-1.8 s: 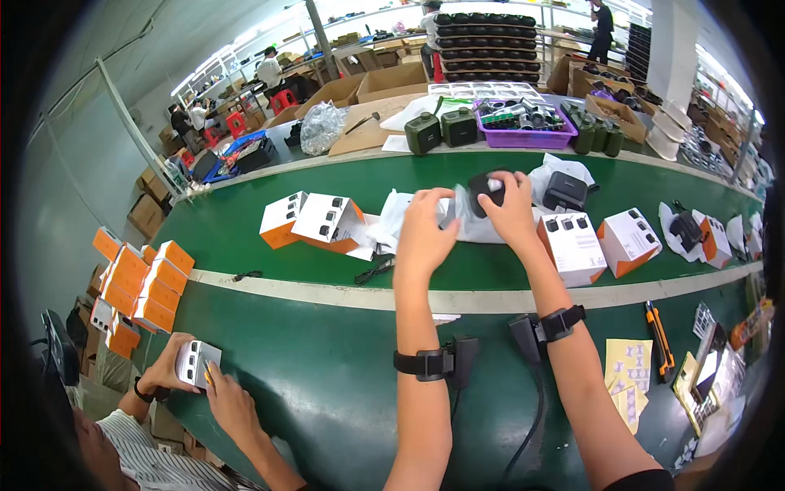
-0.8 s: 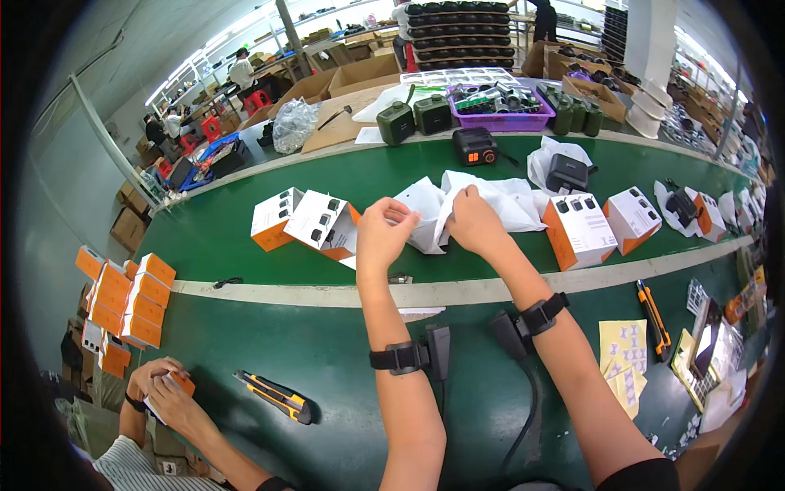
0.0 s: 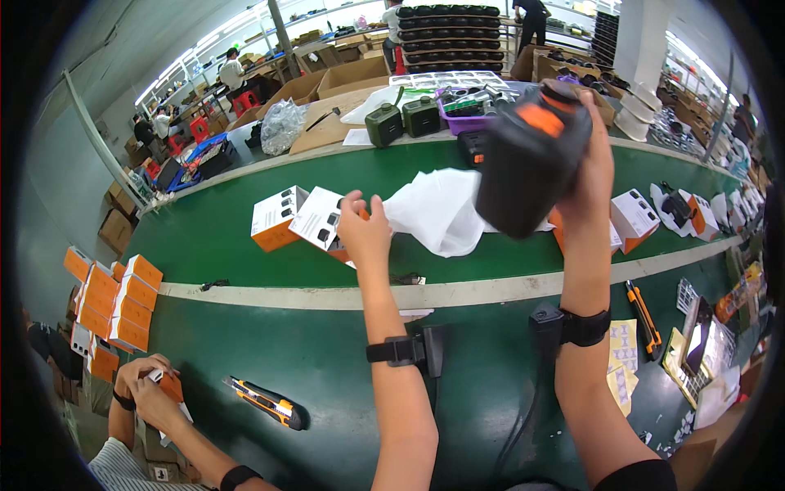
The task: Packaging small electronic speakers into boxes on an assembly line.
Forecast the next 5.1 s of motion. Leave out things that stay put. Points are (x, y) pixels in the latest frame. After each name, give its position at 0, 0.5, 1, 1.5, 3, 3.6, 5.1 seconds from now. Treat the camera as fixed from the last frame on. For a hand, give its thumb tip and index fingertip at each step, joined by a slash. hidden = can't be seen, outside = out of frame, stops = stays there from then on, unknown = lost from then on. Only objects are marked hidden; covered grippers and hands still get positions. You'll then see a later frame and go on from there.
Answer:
black speaker with orange buttons: (531, 160) (518, 176) (548, 198) (523, 171) (529, 217) (638, 208) (638, 208)
white protective bag: (437, 211) (509, 212) stops
white protective bag: hidden hidden hidden (292, 212) (292, 212) (310, 212) (401, 202)
left hand: (377, 197)/(363, 193) (481, 170)/(460, 151) (462, 164)/(466, 166) (495, 177)/(481, 151) (331, 192)/(337, 193) (336, 223)/(320, 226) (362, 217)/(364, 227)
right hand: (587, 95)/(562, 92) (529, 108)/(516, 128) (541, 98)/(521, 127) (562, 126)/(560, 143) (516, 226)/(521, 231) (509, 201)/(515, 186) (423, 199)/(422, 208)

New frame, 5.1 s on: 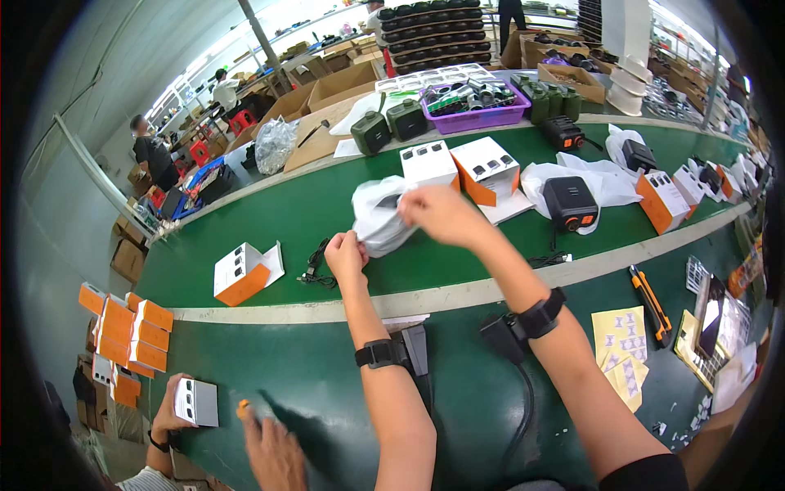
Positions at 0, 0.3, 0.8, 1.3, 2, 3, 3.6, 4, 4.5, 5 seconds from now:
black speaker with orange buttons: hidden hidden (505, 143) (473, 196) (465, 238) (416, 190) (392, 200) (389, 194) (472, 187) (520, 174)
white protective bag: (383, 215) (426, 206) (384, 207) (445, 218) stops
left hand: (353, 231)/(356, 240) (387, 203)/(398, 211) (346, 217)/(337, 221) (377, 157)/(428, 172) (442, 236)/(451, 181) (366, 161)/(397, 162) (351, 176)/(362, 184) (390, 198)/(365, 170) (345, 180)/(343, 174) (313, 193)/(320, 190)
right hand: (405, 210)/(405, 218) (437, 145)/(435, 165) (565, 90)/(550, 99) (523, 101)/(534, 145) (511, 99)/(501, 147) (486, 103)/(464, 124) (400, 187)/(418, 161) (418, 223)/(406, 158) (483, 180)/(497, 163) (458, 169)/(460, 158)

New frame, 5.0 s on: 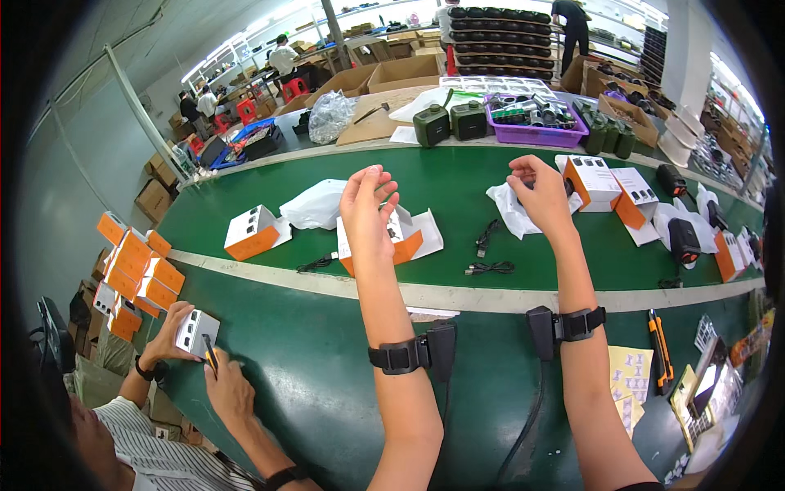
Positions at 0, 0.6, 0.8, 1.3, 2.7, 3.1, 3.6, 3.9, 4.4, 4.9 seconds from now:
black speaker with orange buttons: hidden hidden hidden hidden hidden hidden (505, 160) (540, 218) (539, 240) (526, 194)
white protective bag: (315, 205) (315, 205) (315, 205) (315, 205) (392, 201) (403, 219) (398, 219) (483, 174) stops
white and orange box: (383, 241) (383, 241) (383, 241) (383, 241) (383, 241) (468, 229) (592, 237) stops
left hand: (374, 169)/(380, 168) (367, 170)/(376, 169) (369, 173)/(377, 176) (340, 206)/(331, 201) (377, 219)/(385, 222) (375, 208)/(392, 224) (326, 199)/(321, 203) (424, 160)/(447, 173) (519, 218)/(524, 194) (527, 258)/(520, 158)
right hand: (513, 179)/(516, 168) (517, 176)/(517, 171) (520, 176)/(517, 172) (520, 169)/(515, 165) (403, 239)/(412, 238) (419, 222)/(426, 235) (588, 125)/(575, 139) (597, 126)/(592, 170) (606, 121)/(599, 173) (586, 151)/(559, 147)

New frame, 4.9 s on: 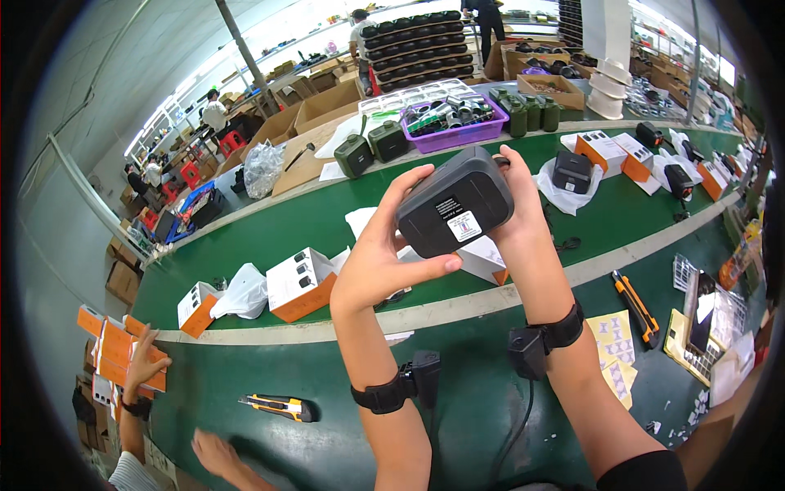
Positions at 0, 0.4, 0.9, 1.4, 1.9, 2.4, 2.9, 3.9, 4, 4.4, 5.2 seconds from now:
black speaker with orange buttons: (454, 204) (448, 200) (381, 202) (427, 230) (438, 208) (448, 219) (574, 189) stops
white protective bag: (243, 292) (243, 292) (243, 292) (243, 292) (243, 292) (280, 280) (300, 285) (357, 260) (358, 260) (341, 279) (379, 292)
white and orange box: (300, 284) (300, 284) (300, 284) (300, 284) (300, 284) (300, 284) (352, 275) (400, 215) stops
left hand: (460, 273)/(432, 174) (457, 262)/(423, 166) (341, 205)/(369, 198) (366, 217)/(355, 216) (379, 224)/(371, 221) (296, 269)/(270, 272) (323, 245)/(323, 249) (317, 268)/(321, 276) (319, 268)/(323, 275) (276, 280)/(280, 281) (397, 186)/(412, 177)
right hand: (506, 142)/(475, 147) (507, 139)/(468, 145) (474, 117)/(490, 159) (419, 172)/(437, 198) (429, 200)/(441, 203) (450, 250)/(453, 232) (411, 271)/(405, 249) (378, 291)/(381, 296) (379, 292)/(382, 297) (454, 152)/(465, 172) (487, 139)/(498, 165)

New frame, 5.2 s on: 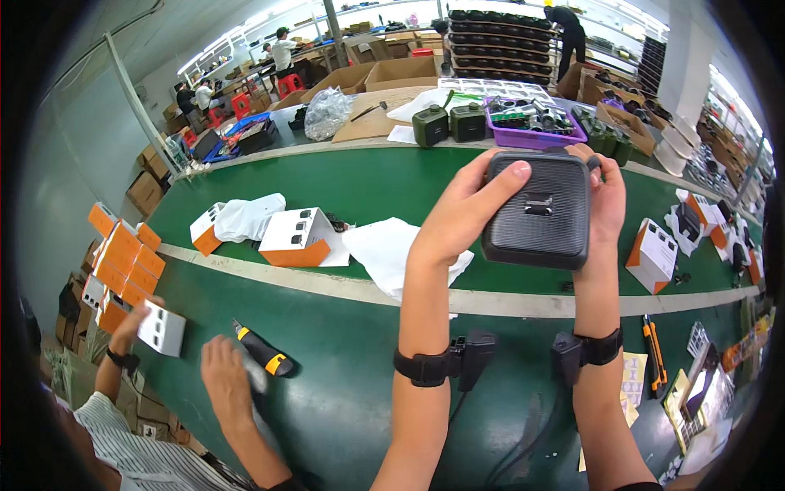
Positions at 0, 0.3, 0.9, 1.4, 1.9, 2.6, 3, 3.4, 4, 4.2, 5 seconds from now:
black speaker with orange buttons: (537, 209) (532, 218) (532, 203) (519, 187) (486, 174) (474, 214) (537, 242) stops
white protective bag: (392, 253) (392, 253) (392, 253) (392, 253) (392, 253) (490, 231) (526, 207) stops
white protective bag: (248, 217) (248, 217) (248, 217) (248, 217) (248, 217) (248, 217) (248, 217) (248, 217) (248, 217) (248, 217) (333, 223)
left hand: (528, 164)/(531, 162) (522, 169)/(522, 169) (526, 174)/(517, 172) (514, 168)/(518, 158) (384, 161)/(472, 133) (478, 225)/(446, 181) (468, 209)/(447, 188) (391, 196)/(377, 190) (395, 196)/(382, 191) (401, 196)/(388, 191) (362, 210)/(337, 211)
right hand: (600, 152)/(602, 180) (595, 154)/(598, 182) (578, 177)/(579, 184) (622, 140)/(607, 141) (604, 139)/(594, 143) (506, 222)/(510, 206) (525, 198)/(530, 181) (510, 181)/(515, 168) unknown

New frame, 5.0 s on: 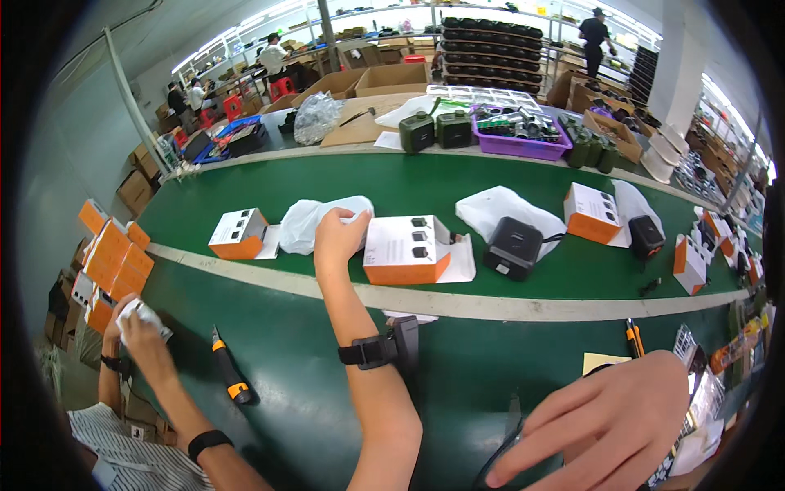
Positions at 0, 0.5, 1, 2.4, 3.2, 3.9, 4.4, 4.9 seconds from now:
black speaker with orange buttons: hidden hidden hidden hidden hidden (510, 148) (464, 182) (473, 180)
white protective bag: (319, 223) (339, 225) (365, 218) (389, 235) (419, 242) (405, 204) (403, 253) (403, 253)
left hand: (349, 212)/(323, 213) (310, 219)/(293, 222) (375, 224)/(368, 228) (391, 195)/(385, 212) (396, 182)/(394, 178) (350, 190)/(344, 195) (379, 150)/(412, 154) (484, 258)/(459, 129)
right hand: outside (548, 483)/(519, 484) (525, 449)/(496, 447) (403, 209)/(402, 199) (425, 178)/(431, 180) (612, 133)/(595, 125) (567, 130)/(543, 129) (570, 135)/(539, 120)

